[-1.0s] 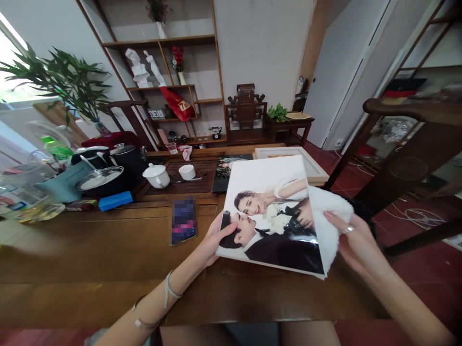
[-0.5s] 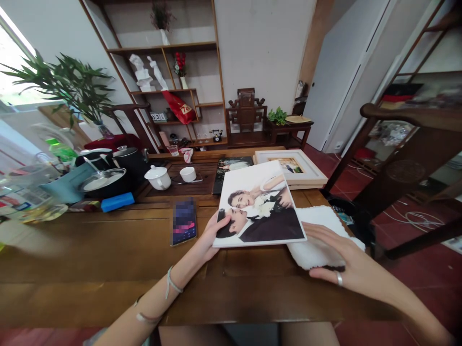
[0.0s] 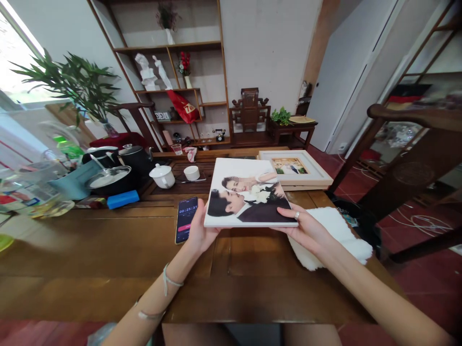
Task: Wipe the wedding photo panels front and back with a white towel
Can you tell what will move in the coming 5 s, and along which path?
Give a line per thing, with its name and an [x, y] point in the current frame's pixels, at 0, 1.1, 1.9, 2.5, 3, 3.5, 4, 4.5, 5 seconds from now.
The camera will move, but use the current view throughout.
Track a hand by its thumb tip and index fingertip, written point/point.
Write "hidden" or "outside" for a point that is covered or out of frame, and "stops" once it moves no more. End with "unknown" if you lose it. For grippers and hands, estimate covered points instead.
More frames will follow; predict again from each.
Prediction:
white wedding photo panel: [248, 192] [242, 173] [232, 173] [233, 176] [234, 178] [237, 175] [241, 174] stops
dark wedding photo panel: hidden hidden [240, 233] [240, 249] stops
left hand: [205, 197]/[225, 198] [229, 184]/[229, 182] [221, 262]/[211, 262] [179, 280]/[185, 262] [221, 184]/[224, 181] [225, 182]/[223, 179] [233, 179]/[233, 178] [237, 180]/[235, 175] [288, 299]/[280, 246]
right hand: [276, 210]/[272, 200] [273, 187]/[269, 180] [260, 182]/[256, 173] [252, 179]/[250, 173] [251, 182]/[248, 177] [272, 199]/[270, 199] [309, 211]/[303, 207] [308, 215]/[301, 211] [313, 232]/[306, 215]

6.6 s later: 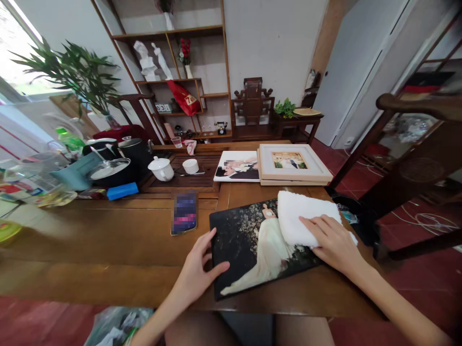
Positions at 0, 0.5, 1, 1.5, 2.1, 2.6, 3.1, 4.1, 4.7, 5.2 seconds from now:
dark wedding photo panel: [266, 244] [271, 227] [271, 219] stops
white towel: [309, 219] [313, 213] [302, 199] [300, 200] [299, 202] [271, 232] [271, 201] [305, 213] [267, 228] [252, 253]
left hand: [226, 260]/[217, 230] [235, 215]/[236, 203] [240, 216]/[238, 203] [232, 213]/[237, 201] [236, 215]/[237, 201] [232, 213]/[237, 200] [233, 214]/[238, 201] [233, 214]/[238, 202] [229, 213]/[238, 202] [228, 211]/[236, 204]
right hand: [319, 239]/[299, 219] [314, 229]/[304, 213] [298, 211]/[295, 205] [298, 215]/[288, 204] [296, 217]/[281, 196] [282, 256]/[250, 232] [262, 216]/[252, 198] [304, 229]/[284, 208] [261, 254]/[243, 225] [232, 272]/[226, 236]

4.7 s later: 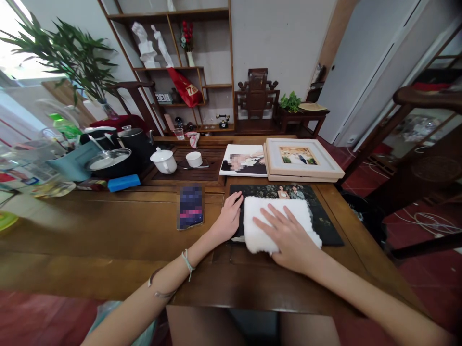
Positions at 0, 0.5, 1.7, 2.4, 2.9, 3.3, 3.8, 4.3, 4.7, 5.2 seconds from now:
white towel: [279, 224] [262, 249] [309, 196] [301, 207] [294, 231] [304, 197] [283, 225] [275, 222] [276, 198] [278, 237]
left hand: [238, 207]/[246, 196] [237, 206]/[245, 199] [248, 214]/[246, 197] [249, 215]/[248, 199] [249, 215]/[248, 199] [248, 215]/[247, 199] [240, 210]/[244, 197] stops
right hand: [273, 250]/[253, 221] [243, 268]/[237, 232] [303, 200]/[294, 188] [298, 224]/[279, 205] [294, 256]/[268, 227] [296, 210]/[282, 193] [290, 249]/[262, 226] [271, 248]/[251, 222] [270, 213]/[256, 195] [281, 268]/[249, 238]

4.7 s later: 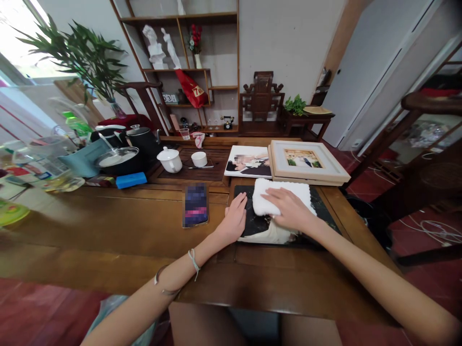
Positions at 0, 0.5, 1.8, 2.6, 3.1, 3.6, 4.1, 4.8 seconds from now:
white towel: [282, 199] [283, 238] [301, 192] [308, 196] [325, 253] [310, 195] [289, 227] [295, 209]
right hand: [275, 214]/[261, 196] [286, 269]/[254, 238] [290, 203]/[279, 188] [302, 209]/[289, 193] [331, 279]/[301, 253] [301, 202]/[290, 187] [287, 251]/[261, 224] [281, 216]/[273, 204]

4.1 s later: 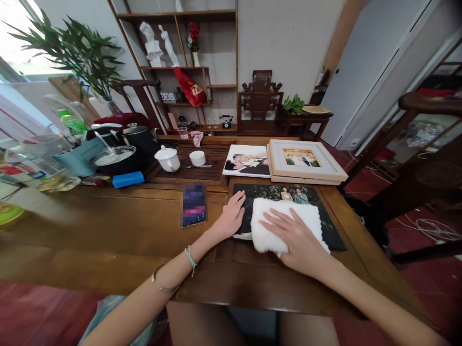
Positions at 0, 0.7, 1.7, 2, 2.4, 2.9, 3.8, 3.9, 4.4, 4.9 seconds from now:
white towel: [287, 226] [292, 208] [278, 210] [276, 224] [277, 195] [284, 209] [289, 205] [295, 194] [305, 245] [306, 193]
right hand: [285, 250]/[258, 223] [279, 214]/[270, 203] [271, 234]/[252, 211] [275, 249]/[251, 224] [269, 209]/[257, 192] [285, 228]/[263, 209] [291, 222]/[271, 206] [289, 205]/[276, 190] [316, 268]/[279, 246] [300, 206]/[288, 190]

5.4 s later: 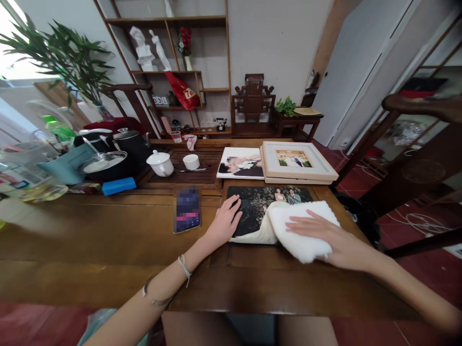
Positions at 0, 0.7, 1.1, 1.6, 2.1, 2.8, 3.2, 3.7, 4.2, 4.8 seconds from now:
white towel: [305, 229] [318, 231] [303, 209] [299, 235] [286, 196] [280, 208] [265, 236] [277, 206] [245, 191] [307, 200]
right hand: [311, 251]/[287, 232] [319, 253]/[298, 232] [298, 222]/[285, 204] [300, 251]/[278, 231] [277, 207]/[267, 193] [275, 226]/[257, 205] [246, 258]/[233, 227] [261, 208]/[258, 206] [235, 192]/[232, 192] [300, 208]/[289, 195]

